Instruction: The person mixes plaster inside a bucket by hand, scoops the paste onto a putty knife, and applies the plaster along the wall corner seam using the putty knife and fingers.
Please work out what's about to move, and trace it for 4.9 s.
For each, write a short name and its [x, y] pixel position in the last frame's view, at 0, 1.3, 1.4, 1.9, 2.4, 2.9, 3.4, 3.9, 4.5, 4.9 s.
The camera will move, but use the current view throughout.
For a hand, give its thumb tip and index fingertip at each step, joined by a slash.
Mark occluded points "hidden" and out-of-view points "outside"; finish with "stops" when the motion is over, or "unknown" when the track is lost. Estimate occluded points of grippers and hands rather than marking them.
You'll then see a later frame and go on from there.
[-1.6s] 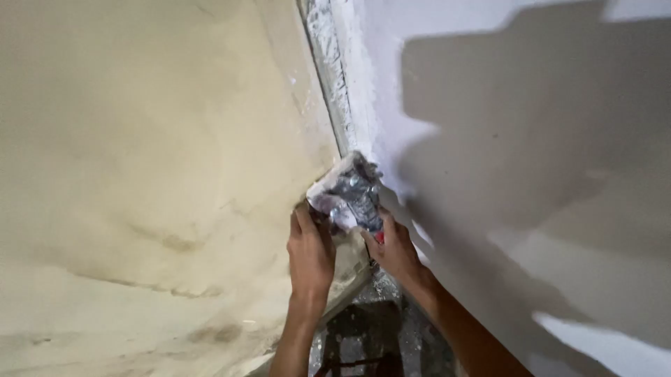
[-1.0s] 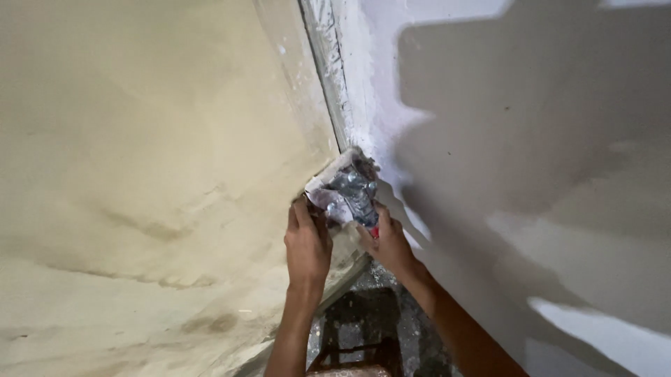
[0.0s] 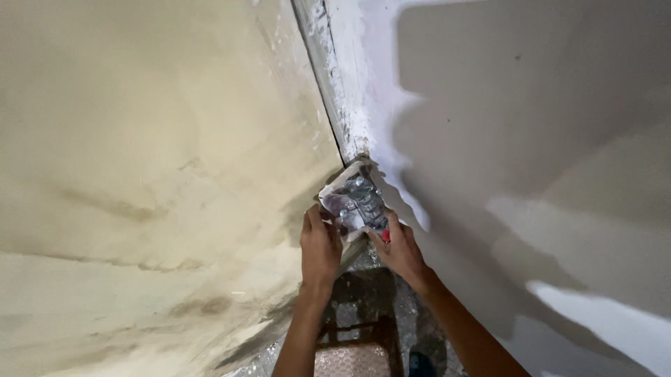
metal hand sander with red handle: [356, 203] outside outside outside outside outside outside outside outside outside
brown plastic stool with woven-pattern seat: [354, 359] [354, 359] [354, 359] [354, 359] [354, 359] [354, 359] [354, 359] outside outside outside
left hand: [333, 223]/[323, 205] outside outside outside outside outside outside outside outside outside
right hand: [369, 233]/[383, 210] outside outside outside outside outside outside outside outside outside

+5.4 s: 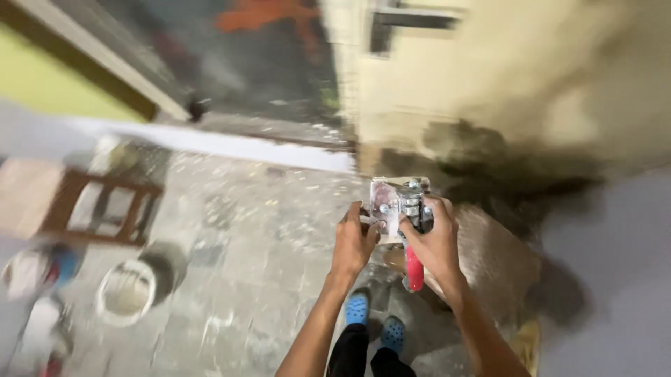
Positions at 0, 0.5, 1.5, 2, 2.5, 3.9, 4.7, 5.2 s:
metal hand sander with red handle: [402, 213] [255, 283] outside outside outside outside stops
white plaster bucket: [127, 292] [127, 292] [127, 292] [127, 292] [127, 292] [196, 292] [245, 304] [295, 270]
left hand: [377, 225]/[365, 204] [246, 312]/[224, 299] outside outside outside [145, 369]/outside [191, 369]/outside [241, 297]/[215, 273]
right hand: [403, 217]/[420, 199] [258, 297]/[261, 267] outside/[106, 364] outside outside [160, 298]/[142, 268] [230, 285]/[216, 263] [314, 256]/[321, 228]

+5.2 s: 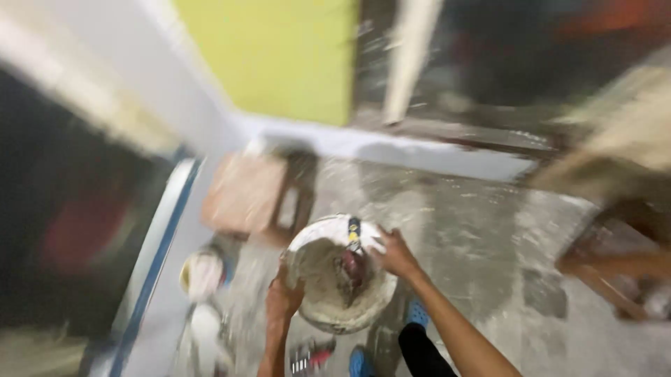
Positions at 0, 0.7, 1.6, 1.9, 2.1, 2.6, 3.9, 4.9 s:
white plaster bucket: [342, 273] [597, 245] outside outside outside outside outside outside
putty knife with black and yellow handle: [354, 239] [354, 239] [354, 239] [354, 239] [354, 239] [354, 239] outside outside
scraper with dark red blade: [352, 267] [352, 267] [352, 267] [352, 267] [352, 267] [352, 267] outside outside
left hand: [303, 277]/[283, 254] [549, 196]/[573, 170] outside outside outside outside outside outside
right hand: [369, 249]/[376, 225] [667, 297]/outside outside outside outside outside outside outside

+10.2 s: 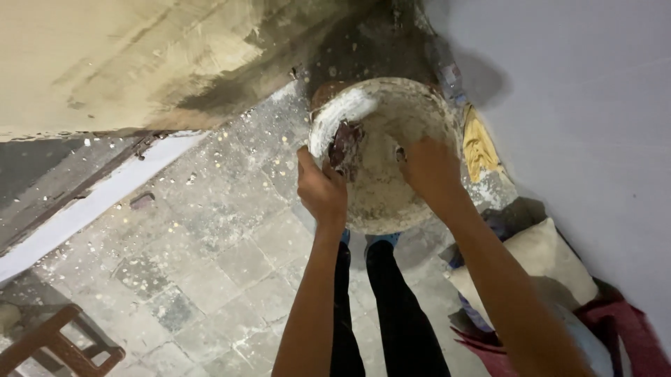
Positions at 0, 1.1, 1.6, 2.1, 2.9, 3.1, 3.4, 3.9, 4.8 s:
putty knife with black and yellow handle: [401, 154] [401, 143] [392, 167] [396, 176] [408, 157] [404, 161] [407, 155] [402, 159] [411, 157]
right hand: [405, 164]/[394, 130] [404, 166]/[404, 152] [398, 189]/[391, 179] [414, 189]/[404, 180] [418, 173]/[417, 164] [417, 172]/[415, 166] [420, 167]/[417, 161] [404, 179]/[410, 170] [422, 174]/[421, 167]

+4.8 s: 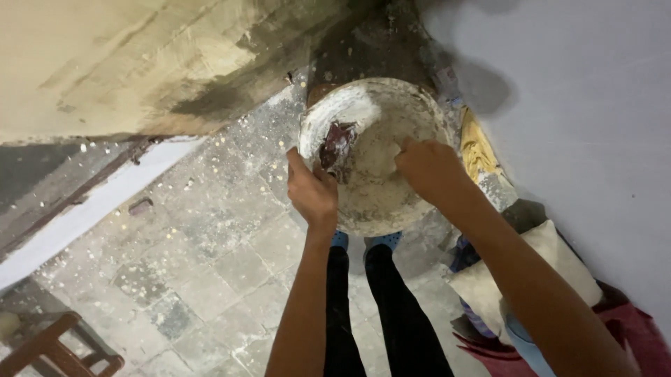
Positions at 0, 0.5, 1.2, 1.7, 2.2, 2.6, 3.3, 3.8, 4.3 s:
right hand: [412, 173]/[411, 166] [402, 183]/[405, 175] [425, 162]/[421, 161] [427, 168]/[416, 162] [416, 167]/[413, 163] [404, 166]/[405, 160] [402, 180]/[408, 164] [409, 190]/[413, 167] [393, 178]/[403, 161]

